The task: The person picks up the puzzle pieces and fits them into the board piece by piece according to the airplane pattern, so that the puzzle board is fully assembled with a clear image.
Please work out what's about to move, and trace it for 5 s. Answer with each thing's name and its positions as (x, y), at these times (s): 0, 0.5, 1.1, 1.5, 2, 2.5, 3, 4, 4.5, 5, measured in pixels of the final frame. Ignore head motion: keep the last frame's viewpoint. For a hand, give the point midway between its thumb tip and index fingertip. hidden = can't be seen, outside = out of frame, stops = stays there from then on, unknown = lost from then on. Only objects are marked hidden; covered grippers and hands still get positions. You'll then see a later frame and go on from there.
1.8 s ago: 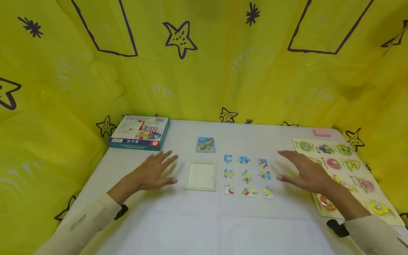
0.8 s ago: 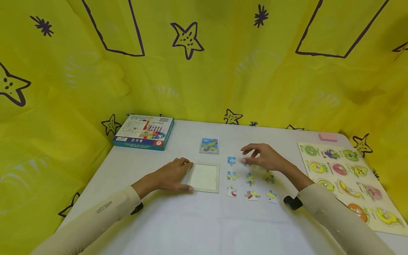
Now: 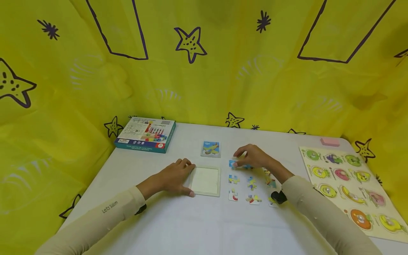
blue sky corner puzzle piece: (233, 164) (233, 164) (233, 164) (233, 164) (233, 164) (231, 164) (221, 168) (206, 173) (201, 170) (200, 172)
right hand: (237, 161) (235, 163) (237, 165) (237, 165) (237, 164) (232, 165) (222, 168) (207, 171) (202, 170) (205, 172)

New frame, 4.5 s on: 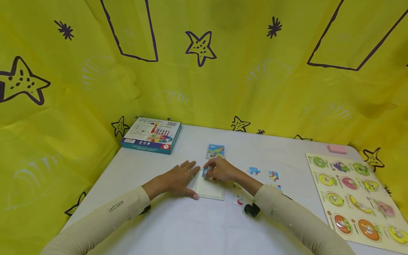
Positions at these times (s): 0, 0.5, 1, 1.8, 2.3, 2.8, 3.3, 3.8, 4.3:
right hand: (207, 173) (210, 175) (208, 176) (207, 175) (208, 172) (230, 168) (259, 170) stops

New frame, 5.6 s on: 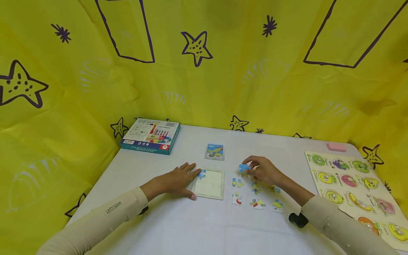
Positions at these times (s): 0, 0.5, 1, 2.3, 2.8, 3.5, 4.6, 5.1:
blue sky edge puzzle piece: (244, 168) (231, 170) (217, 174) (209, 173) stops
right hand: (247, 169) (234, 171) (220, 174) (213, 174) (213, 175) (214, 175) (256, 169) (273, 170)

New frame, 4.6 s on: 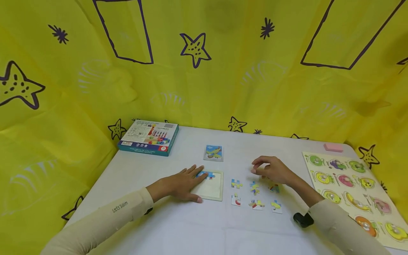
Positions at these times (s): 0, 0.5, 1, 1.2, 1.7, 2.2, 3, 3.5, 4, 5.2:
blue puzzle piece with red airplane tail: (271, 174) (271, 174) (271, 174) (272, 174) (272, 174) (271, 173) (252, 176) (233, 180) (222, 179) (217, 177)
right hand: (255, 169) (272, 170) (274, 175) (274, 176) (275, 177) (273, 173) (253, 177) (236, 181) (227, 180) (221, 178)

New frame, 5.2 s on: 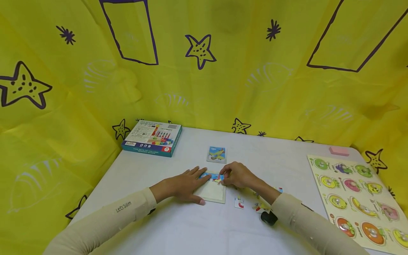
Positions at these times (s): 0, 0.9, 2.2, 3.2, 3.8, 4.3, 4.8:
right hand: (224, 180) (224, 180) (245, 188) (244, 188) (245, 191) (242, 188) (236, 188)

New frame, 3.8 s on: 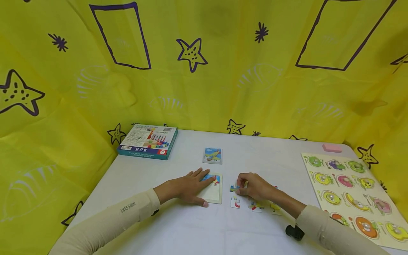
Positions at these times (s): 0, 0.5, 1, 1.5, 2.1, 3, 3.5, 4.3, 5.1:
blue and white puzzle piece with yellow wing: (235, 188) (233, 186) (228, 187) (221, 188) (206, 186) (199, 184) stops
right hand: (240, 190) (238, 188) (231, 187) (225, 190) (210, 187) (203, 186) (203, 187) (207, 186) (245, 183)

